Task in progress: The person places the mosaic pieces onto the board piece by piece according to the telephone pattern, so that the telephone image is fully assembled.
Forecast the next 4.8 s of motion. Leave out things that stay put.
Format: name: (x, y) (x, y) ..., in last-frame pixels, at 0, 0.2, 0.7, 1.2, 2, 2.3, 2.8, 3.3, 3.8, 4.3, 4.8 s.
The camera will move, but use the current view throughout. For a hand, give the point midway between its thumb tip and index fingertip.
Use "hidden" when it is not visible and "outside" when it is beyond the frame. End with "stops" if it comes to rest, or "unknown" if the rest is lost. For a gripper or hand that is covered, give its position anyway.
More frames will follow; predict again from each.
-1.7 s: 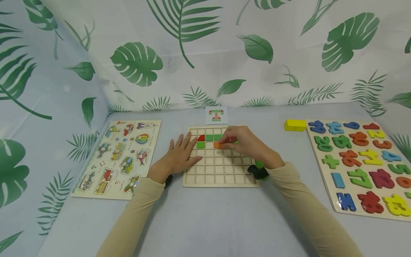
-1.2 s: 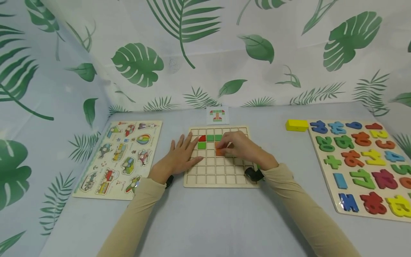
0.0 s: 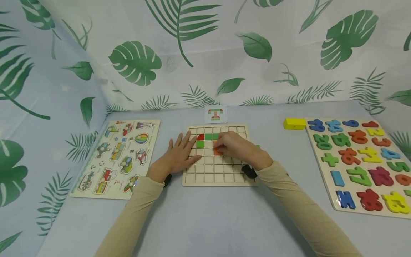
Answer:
orange square tile: hidden hidden hidden hidden (257, 155) (257, 154) (259, 153) (260, 153) (262, 153) (253, 146) (228, 145)
right hand: (222, 151) (223, 151) (225, 152) (250, 153) (261, 156) (263, 155) (264, 155) (264, 155) (266, 155) (257, 148) (234, 147)

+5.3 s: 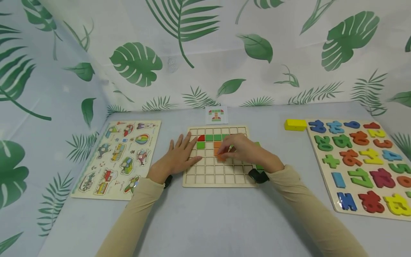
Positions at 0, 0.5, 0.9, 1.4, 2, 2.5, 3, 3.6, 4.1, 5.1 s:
red quarter-circle tile: (269, 165) (269, 165) (269, 165) (269, 165) (269, 165) (269, 165) (268, 165) (268, 165) (269, 163) (245, 150)
right hand: (226, 157) (224, 160) (224, 160) (223, 160) (231, 158) (263, 152) (272, 166) (273, 167) (274, 167) (248, 156)

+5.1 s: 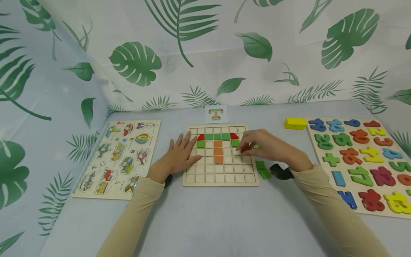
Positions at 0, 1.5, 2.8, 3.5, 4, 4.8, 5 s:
red quarter-circle tile: (245, 149) (230, 156) (228, 159) stops
right hand: (248, 155) (236, 159) (232, 159) (261, 159) (278, 174) (282, 174) (285, 176)

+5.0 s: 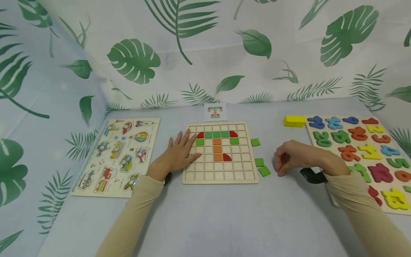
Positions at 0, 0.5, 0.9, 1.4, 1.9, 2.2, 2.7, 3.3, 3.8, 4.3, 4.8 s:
red quarter-circle tile: (279, 166) (278, 168) (257, 156) (222, 153) (211, 155) stops
right hand: (284, 173) (282, 172) (262, 160) (229, 156) (217, 155) (215, 155) (215, 157) (215, 158) (214, 158) (220, 153) (258, 138)

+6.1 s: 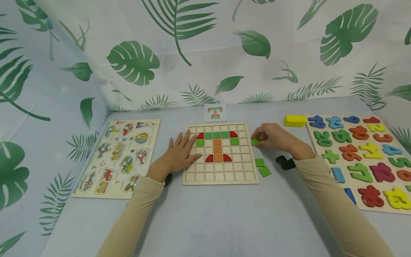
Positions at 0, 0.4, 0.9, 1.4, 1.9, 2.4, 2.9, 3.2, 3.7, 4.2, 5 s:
green square tile: (255, 142) (256, 141) (256, 142) (248, 136) (213, 150) (209, 163) (209, 167) stops
right hand: (261, 143) (262, 143) (262, 143) (252, 139) (221, 151) (214, 163) (212, 166) (213, 167) (213, 167) (215, 169) (244, 159)

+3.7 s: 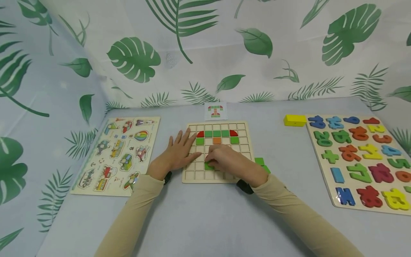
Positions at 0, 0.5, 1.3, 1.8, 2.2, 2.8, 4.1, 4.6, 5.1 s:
green square tile: (259, 161) (259, 161) (259, 161) (259, 161) (259, 160) (263, 154) (224, 149) (219, 161) (218, 165)
right hand: (213, 166) (215, 167) (244, 158) (262, 161) (264, 162) (270, 156) (232, 150) (224, 161) (223, 164)

